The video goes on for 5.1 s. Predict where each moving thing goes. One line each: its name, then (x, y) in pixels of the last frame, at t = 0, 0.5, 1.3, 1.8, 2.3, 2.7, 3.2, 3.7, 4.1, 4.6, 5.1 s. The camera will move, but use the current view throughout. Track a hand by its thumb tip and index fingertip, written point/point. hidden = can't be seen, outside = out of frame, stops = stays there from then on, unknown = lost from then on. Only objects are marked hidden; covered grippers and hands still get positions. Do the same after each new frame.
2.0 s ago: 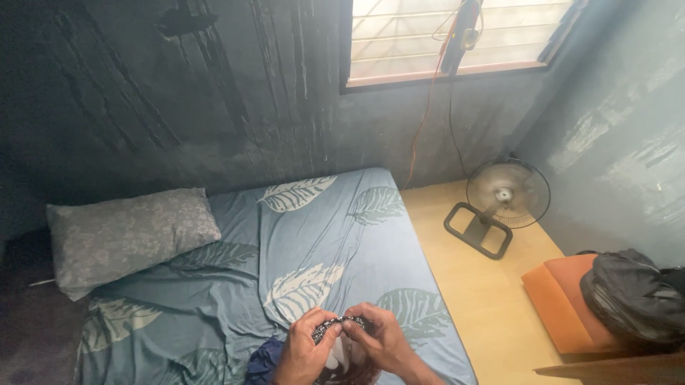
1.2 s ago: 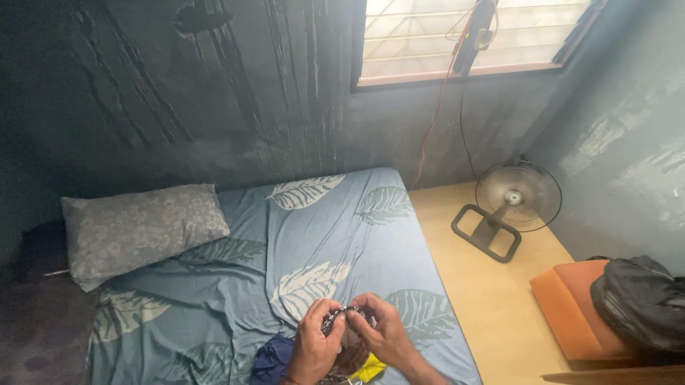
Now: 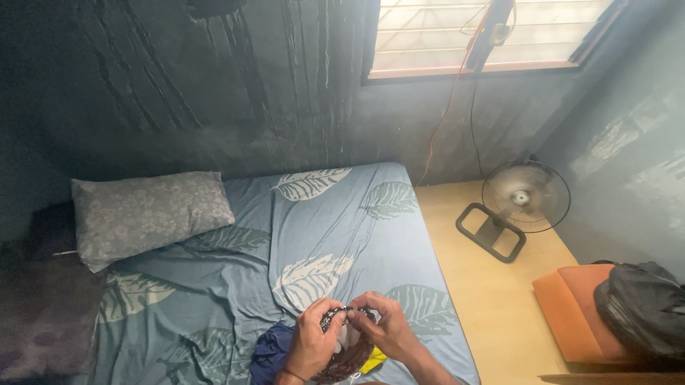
patterned drawstring shorts: (349, 340) (350, 338) (344, 324) (334, 322) (337, 320) (338, 327) (338, 327) (341, 331) (344, 335) (345, 337) (340, 341)
left hand: (341, 312)/(343, 310) (339, 315)/(339, 311) (321, 295)/(323, 292) (320, 304)/(322, 302) (339, 305)/(340, 304) (335, 306)/(338, 306) (341, 308)/(343, 305) (345, 318)/(343, 310) (342, 319)/(344, 313) (342, 321)/(343, 317) (337, 320)/(339, 318)
right hand: (348, 312)/(349, 312) (360, 304)/(362, 309) (376, 306)/(379, 298) (374, 292)/(378, 293) (347, 309)/(345, 300) (352, 305)/(349, 303) (351, 307)/(348, 306) (354, 312)/(349, 314) (352, 317)/(351, 314) (352, 319)/(350, 316) (345, 326)/(345, 319)

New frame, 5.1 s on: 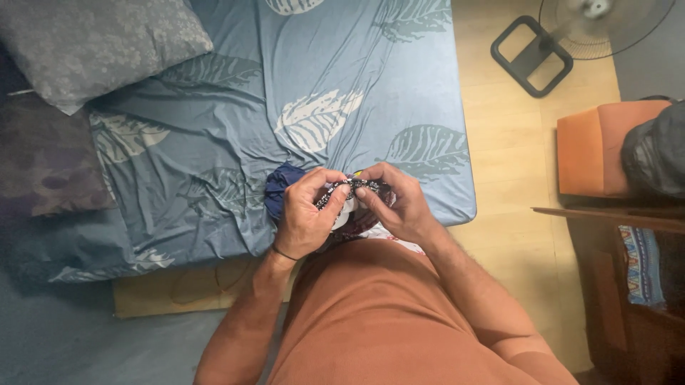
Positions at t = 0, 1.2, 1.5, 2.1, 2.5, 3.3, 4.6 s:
left hand: (346, 186)/(348, 183) (350, 183)/(355, 182) (342, 182)/(350, 181) (356, 181)/(360, 175) (350, 182)/(349, 181) (343, 183)/(345, 181) (356, 196)/(359, 190)
right hand: (357, 191)/(357, 182) (359, 181)/(357, 179) (352, 181)/(351, 178) (360, 178)/(360, 175) (368, 180)/(381, 177) (350, 188)/(350, 183) (366, 193)/(366, 189)

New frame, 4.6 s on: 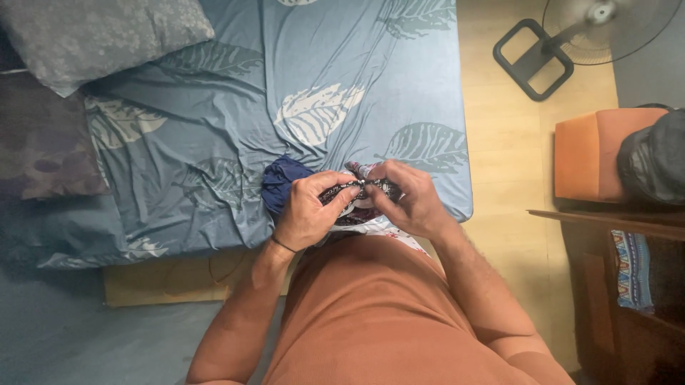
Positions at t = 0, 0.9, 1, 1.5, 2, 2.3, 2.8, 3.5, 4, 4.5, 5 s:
patterned drawstring shorts: (358, 201) (351, 204) (349, 203) (348, 209) (355, 211) (355, 207) (352, 205) (347, 208) (347, 200) (344, 203) (342, 198)
left hand: (357, 189)/(360, 183) (343, 191)/(348, 187) (343, 191)/(347, 186) (340, 187)/(346, 181) (346, 192)/(351, 187) (351, 196)/(353, 190) (347, 190)/(350, 185) (344, 189)/(348, 184) (345, 188)/(345, 180) (343, 188)/(345, 181) (338, 181)/(341, 175)
right hand: (366, 187)/(367, 182) (355, 185)/(356, 182) (353, 184)/(354, 182) (355, 186)/(356, 184) (358, 190)/(359, 187) (363, 187)/(368, 185) (354, 196)/(352, 185) (351, 191)/(351, 185) (354, 186)/(351, 182) (349, 183)/(347, 178) (352, 182)/(350, 176)

